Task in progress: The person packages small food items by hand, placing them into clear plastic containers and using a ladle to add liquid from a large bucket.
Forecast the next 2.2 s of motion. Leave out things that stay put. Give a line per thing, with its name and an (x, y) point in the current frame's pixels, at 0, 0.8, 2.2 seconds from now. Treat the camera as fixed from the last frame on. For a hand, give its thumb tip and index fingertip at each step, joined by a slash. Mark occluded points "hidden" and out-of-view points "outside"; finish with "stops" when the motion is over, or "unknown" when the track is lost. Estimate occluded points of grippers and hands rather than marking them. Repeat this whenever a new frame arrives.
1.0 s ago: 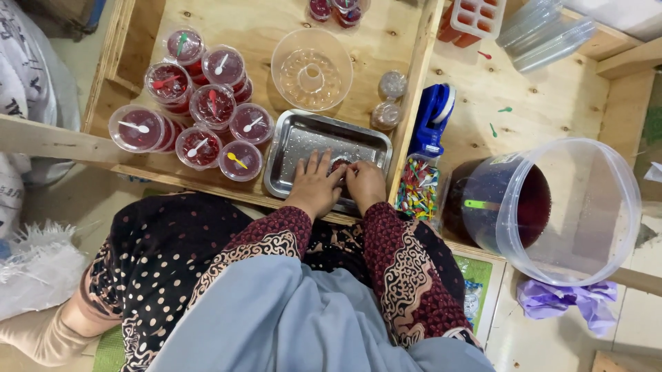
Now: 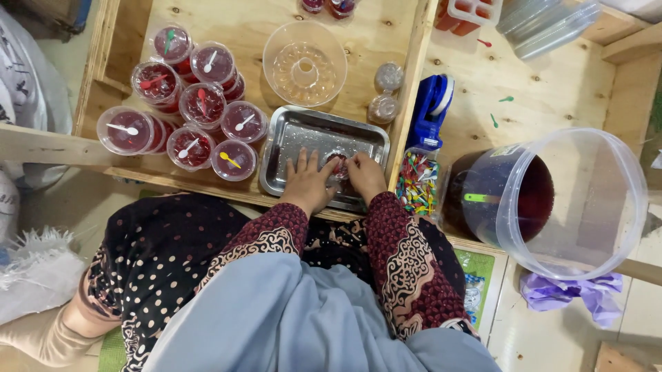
small clear cup of red jelly: (338, 167) (337, 166) (295, 202)
left hand: (335, 190)/(336, 160) (329, 190)/(332, 159) (282, 237)/(285, 205)
right hand: (347, 162)/(350, 170) (346, 164)/(349, 169) (315, 192)/(315, 195)

